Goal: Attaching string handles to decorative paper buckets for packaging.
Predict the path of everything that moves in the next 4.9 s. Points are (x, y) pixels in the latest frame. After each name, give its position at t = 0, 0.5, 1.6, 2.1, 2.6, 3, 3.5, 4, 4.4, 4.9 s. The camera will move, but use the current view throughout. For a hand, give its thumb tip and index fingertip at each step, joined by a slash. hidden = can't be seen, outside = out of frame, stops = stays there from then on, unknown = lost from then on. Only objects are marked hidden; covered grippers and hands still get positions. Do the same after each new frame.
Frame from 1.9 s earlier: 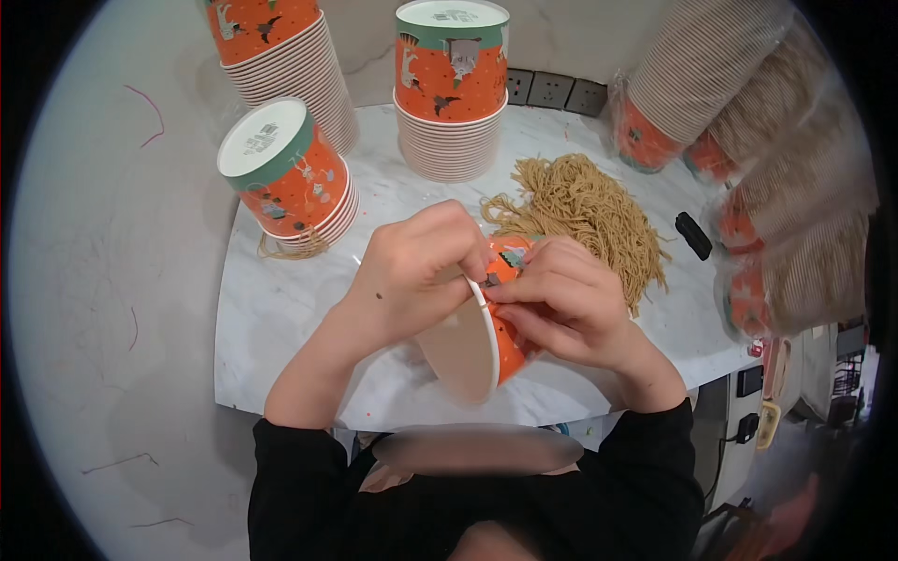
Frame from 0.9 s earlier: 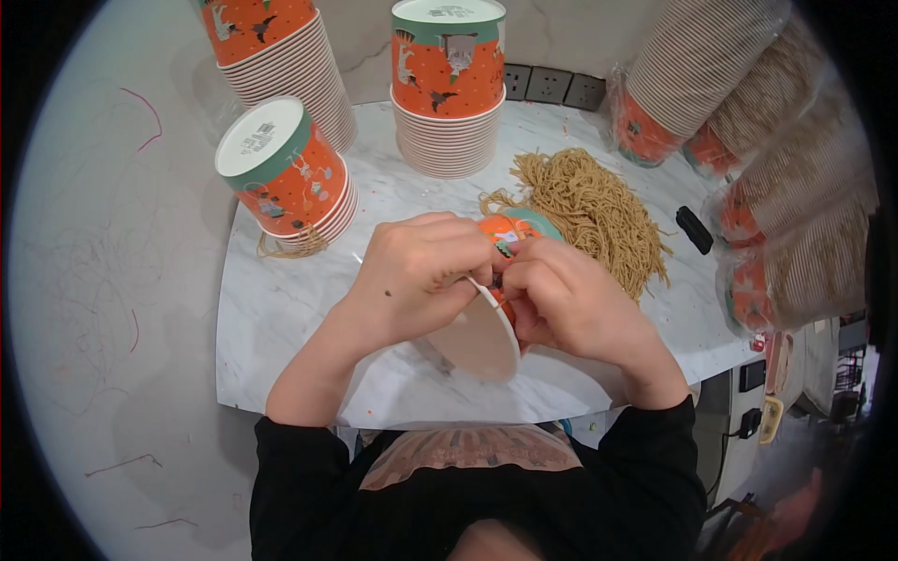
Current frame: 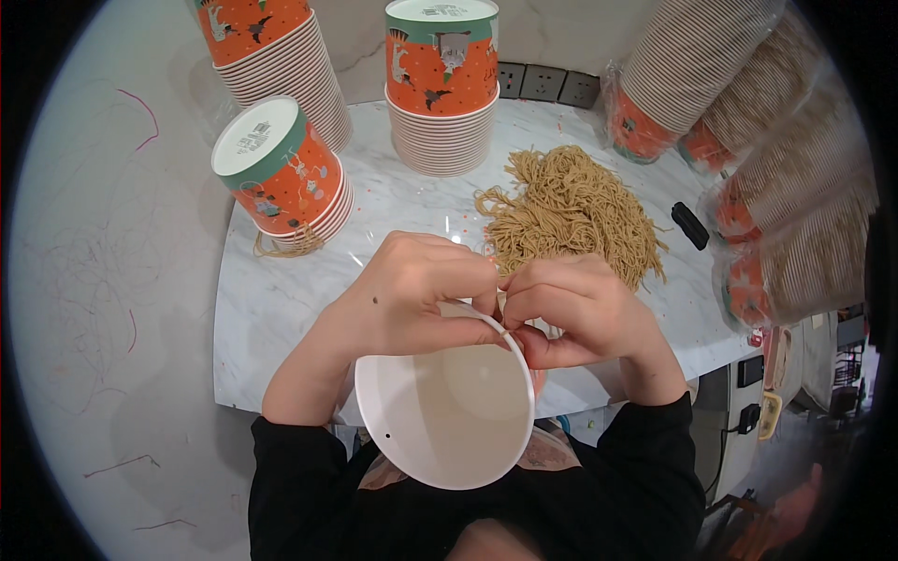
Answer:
orange Halloween paper bucket: (452, 386) (453, 379) (369, 236) (369, 236) (369, 236) (369, 236) (392, 215) (443, 245) (441, 246) (411, 256)
tan twine string: (504, 324) (491, 272) (490, 156) (505, 192) (486, 244) (495, 262) (490, 268) (477, 244) (477, 241) (478, 236)
left hand: (478, 333)/(466, 311) (471, 298)/(489, 270) (359, 179)/(347, 163) (473, 248)/(481, 250) (476, 269)/(472, 271) (477, 257)/(462, 285) (448, 279)/(447, 247) (462, 261)/(462, 216) (470, 264)/(468, 214) (464, 238)/(474, 229)
right hand: (518, 334)/(515, 318) (518, 270)/(513, 267) (618, 200)/(552, 136) (538, 216)/(524, 135) (494, 263)/(471, 233) (501, 271)/(498, 263) (509, 268)/(503, 255) (498, 253)/(496, 243) (496, 251)/(496, 244) (489, 249)/(491, 237)

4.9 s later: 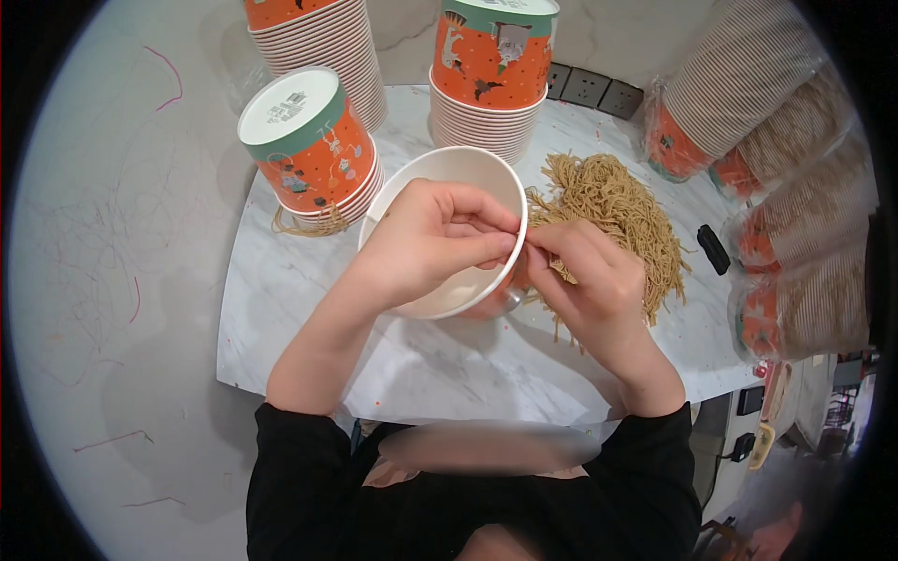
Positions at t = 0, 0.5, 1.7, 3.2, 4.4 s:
orange Halloween paper bucket: (455, 252) (458, 262) (534, 361) (519, 342) (512, 343)
tan twine string: (523, 238) (526, 250) (486, 263) (513, 229) (518, 244)
left hand: (509, 240)/(518, 231) (490, 239)/(488, 236) (478, 275)/(473, 265) (508, 238)/(503, 229) (510, 245)/(509, 241)
right hand: (533, 253)/(538, 242) (544, 251)/(545, 241) (533, 287)/(525, 273) (533, 251)/(531, 239) (518, 274)/(542, 254)

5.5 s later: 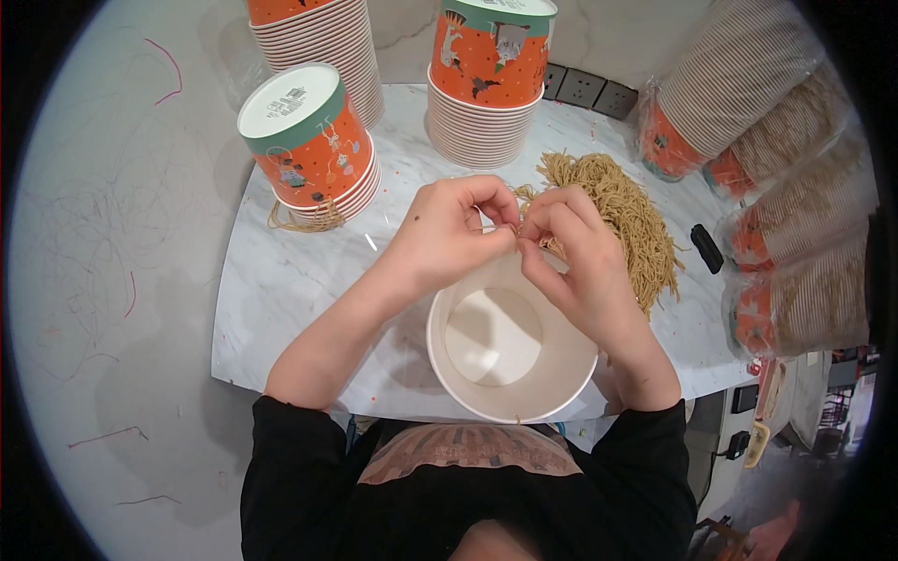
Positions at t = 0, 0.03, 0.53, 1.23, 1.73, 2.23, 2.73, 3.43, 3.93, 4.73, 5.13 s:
tan twine string: (515, 231) (516, 233) (531, 225) (523, 222) (531, 220) (531, 221) (522, 216) (520, 215) (518, 222) (512, 225) (503, 228)
left hand: (507, 233)/(507, 227) (509, 234)/(509, 227) (521, 223)/(522, 215) (512, 222)/(513, 210) (519, 224)/(520, 210) (521, 222)/(524, 209) (517, 222)/(514, 207) (514, 242)/(511, 228) (511, 231)/(508, 224) (507, 212)/(505, 215) (501, 214)/(493, 218)
right hand: (526, 249)/(536, 234) (528, 247)/(537, 232) (542, 219)/(545, 212) (538, 232)/(542, 221) (541, 217)/(539, 214) (540, 214)/(534, 217) (530, 226)/(529, 215) (541, 214)/(533, 218) (533, 232)/(534, 225) (520, 240)/(529, 226) (525, 236)/(532, 229)

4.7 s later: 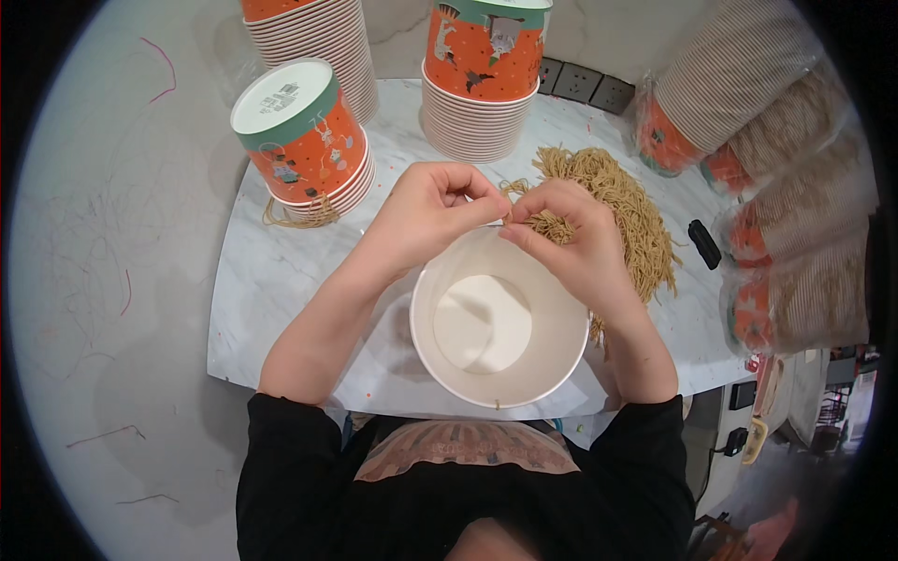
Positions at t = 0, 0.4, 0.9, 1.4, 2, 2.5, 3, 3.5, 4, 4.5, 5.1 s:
tan twine string: (505, 219) (496, 222) (507, 221) (500, 233) (499, 226) (499, 223) (504, 225) (506, 219) (509, 214) (509, 212) (486, 194)
left hand: (500, 206)/(498, 209) (494, 208)/(486, 212) (504, 228)/(501, 215) (478, 232)/(477, 230) (495, 220)/(489, 226) (491, 217)/(483, 221) (502, 208)/(496, 229) (502, 203)/(498, 223) (508, 204)/(507, 214) (505, 194)/(496, 173) (459, 157)/(445, 151)

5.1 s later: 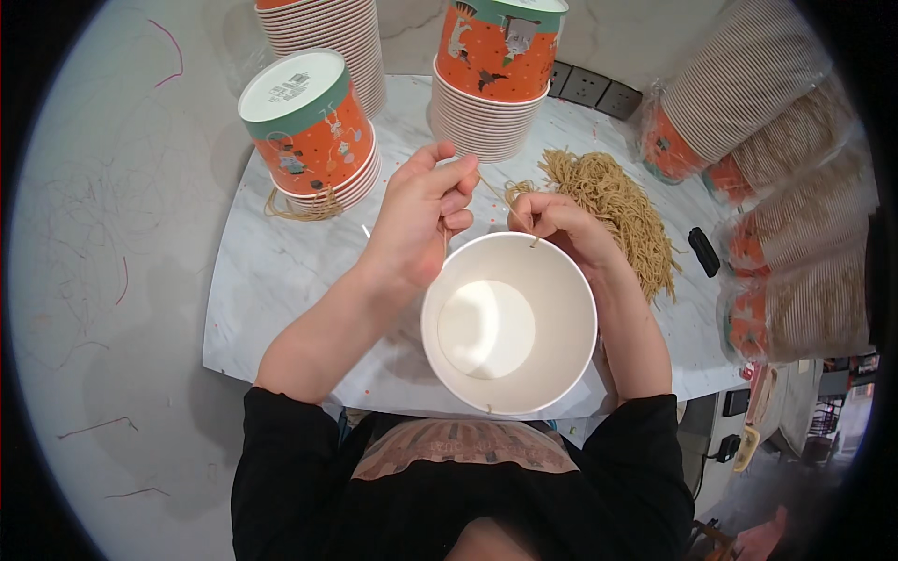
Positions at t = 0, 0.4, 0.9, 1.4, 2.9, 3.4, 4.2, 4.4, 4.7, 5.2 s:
orange Halloween paper bucket: (505, 324) (473, 335) (452, 344) (442, 344) (430, 336) (423, 329) (285, 260) (258, 246) (246, 229) (248, 232)
tan twine string: (494, 194) (500, 206) (509, 247) (503, 247) (483, 264) (484, 197) hidden hidden hidden hidden
orange Halloween paper bucket: (500, 46) (500, 46) (500, 46) (500, 46) (500, 46) (500, 46) (500, 46) (499, 39) (498, 36) outside
left hand: (469, 156)/(455, 149) (490, 162)/(483, 160) (510, 198)/(501, 182) (488, 230)/(480, 231) (489, 250)/(494, 248) (455, 203)/(456, 191) (231, 198)/(236, 187) (204, 220)/(206, 212) (193, 219)/(194, 212) (167, 201)/(163, 183)
right hand: (533, 232)/(529, 232) (529, 243)/(504, 201) (523, 266)/(505, 216) (524, 275)/(507, 226) (501, 282)/(495, 273) (523, 252)/(518, 243) (525, 60)/(541, 37) (509, 33)/(524, 11) (508, 22)/(524, 5) outside

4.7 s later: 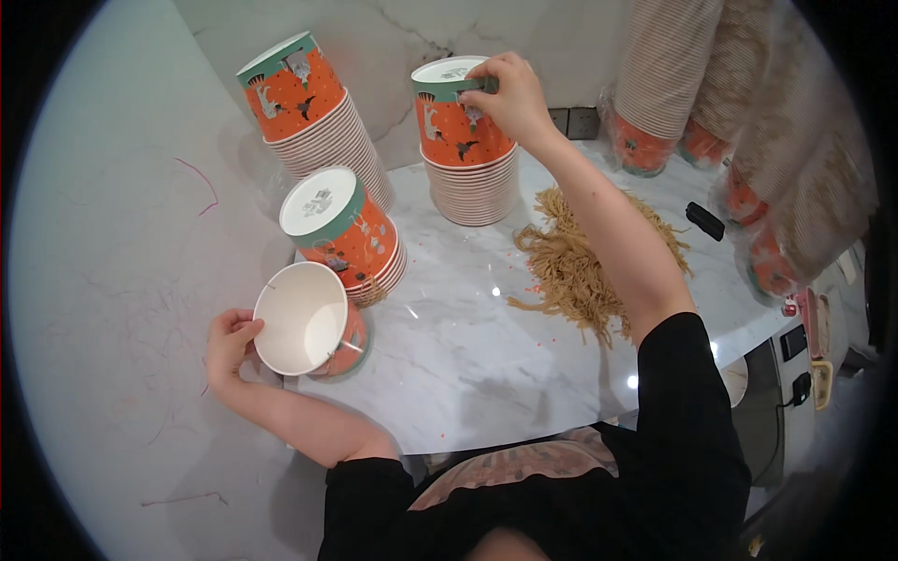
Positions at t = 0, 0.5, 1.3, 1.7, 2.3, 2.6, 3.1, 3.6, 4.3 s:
orange Halloween paper bucket: (463, 114) (438, 27) (478, 255) (504, 285) (503, 292) (507, 282) (512, 310) (515, 320) (519, 345)
tan twine string: hidden hidden hidden hidden (545, 268) (542, 247) (490, 261) (506, 262) (500, 297)
left hand: (257, 323)/(257, 318) (235, 308)/(225, 294) (484, 281)/(475, 257) (482, 298)/(479, 256) (477, 307)/(496, 254) (460, 309)/(471, 265) (520, 307)/(512, 282) (488, 279)/(509, 294) (492, 298)/(510, 317)
right hand: (465, 100)/(471, 80) (491, 7)/outside (620, 237)/(616, 228) (608, 265)/(608, 258) (556, 266)/(552, 254) (524, 229)/(519, 223) (500, 248)/(491, 247) (540, 220)/(534, 151) (514, 300)/(523, 288)

